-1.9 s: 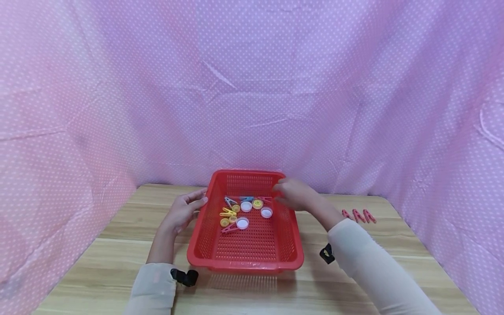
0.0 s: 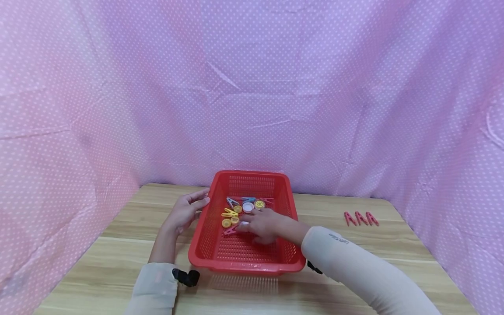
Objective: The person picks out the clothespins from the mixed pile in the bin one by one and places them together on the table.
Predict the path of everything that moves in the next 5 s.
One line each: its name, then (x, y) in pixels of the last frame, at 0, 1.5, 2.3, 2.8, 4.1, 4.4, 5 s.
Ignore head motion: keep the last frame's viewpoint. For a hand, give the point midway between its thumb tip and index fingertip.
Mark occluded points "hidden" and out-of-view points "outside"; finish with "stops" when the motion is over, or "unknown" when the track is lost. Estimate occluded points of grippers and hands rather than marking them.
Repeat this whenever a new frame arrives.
red clothespin: (232, 230) (248, 236) (255, 226) (265, 207) (337, 206) (336, 210) (337, 215)
right hand: (242, 240) (245, 249) (250, 234) (262, 212) (333, 209) (335, 215) (335, 221)

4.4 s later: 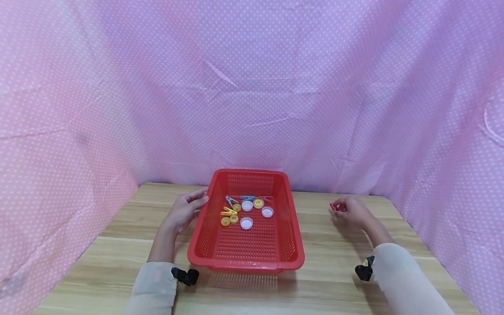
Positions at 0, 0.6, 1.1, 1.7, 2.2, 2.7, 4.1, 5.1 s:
right hand: (334, 212) (334, 218) (336, 220) (333, 223) (338, 214) (332, 193) (276, 171) (257, 188)

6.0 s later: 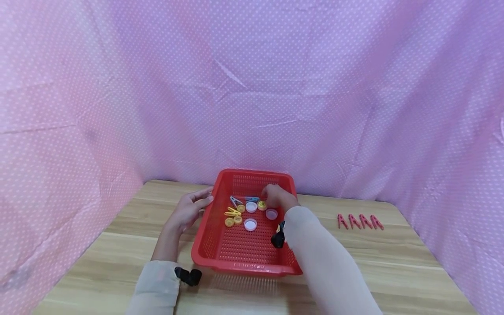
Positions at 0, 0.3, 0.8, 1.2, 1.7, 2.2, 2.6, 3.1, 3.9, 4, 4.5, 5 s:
red clothespin: (266, 200) (263, 204) (261, 207) (260, 207) (257, 206) (256, 194) (261, 186) (274, 180) (303, 181) (307, 182) (328, 187) (346, 198)
right hand: (261, 205) (258, 209) (255, 211) (256, 212) (254, 208) (254, 199) (259, 190) (271, 185) (302, 187) (306, 187) (326, 192) (345, 205)

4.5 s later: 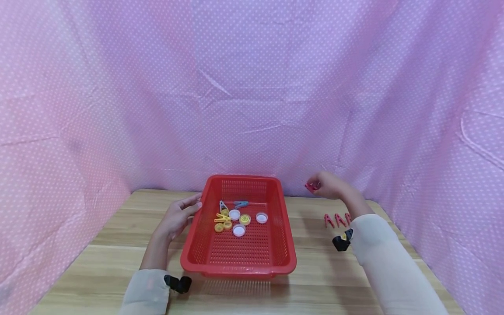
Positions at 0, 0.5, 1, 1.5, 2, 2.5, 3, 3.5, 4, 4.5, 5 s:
red clothespin: (311, 187) (329, 197) (346, 209) (362, 224) (368, 232) (370, 234) stops
right hand: (310, 193) (329, 205) (345, 215) (363, 229) (369, 237) (371, 238) (367, 221) (337, 194) (294, 179) (262, 175) (239, 182)

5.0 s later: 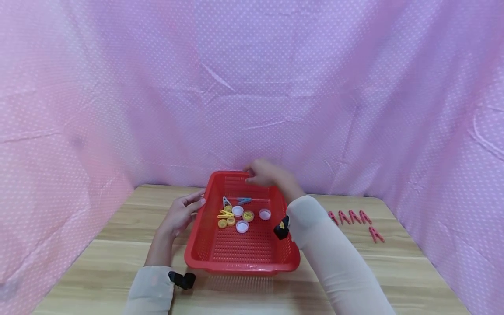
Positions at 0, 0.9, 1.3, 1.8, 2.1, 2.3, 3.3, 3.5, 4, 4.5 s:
right hand: (242, 179) (232, 200) (232, 204) (233, 209) (235, 207) (237, 209) (236, 213) (236, 213) (235, 215) (233, 210)

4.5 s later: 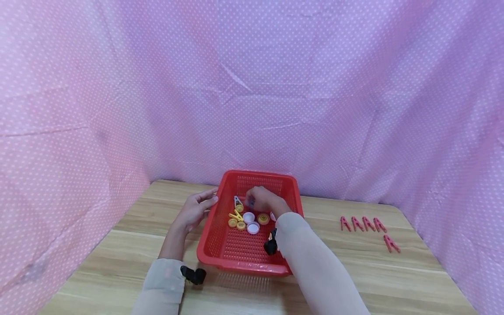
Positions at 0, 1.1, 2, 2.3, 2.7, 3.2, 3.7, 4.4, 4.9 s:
blue clothespin: (251, 200) (247, 190) (275, 181) (290, 179) (322, 183) (350, 203) (371, 221) (376, 238) (378, 239)
right hand: (245, 210) (244, 194) (271, 185) (288, 186) (322, 189) (350, 210) (369, 225) (377, 248) (377, 246)

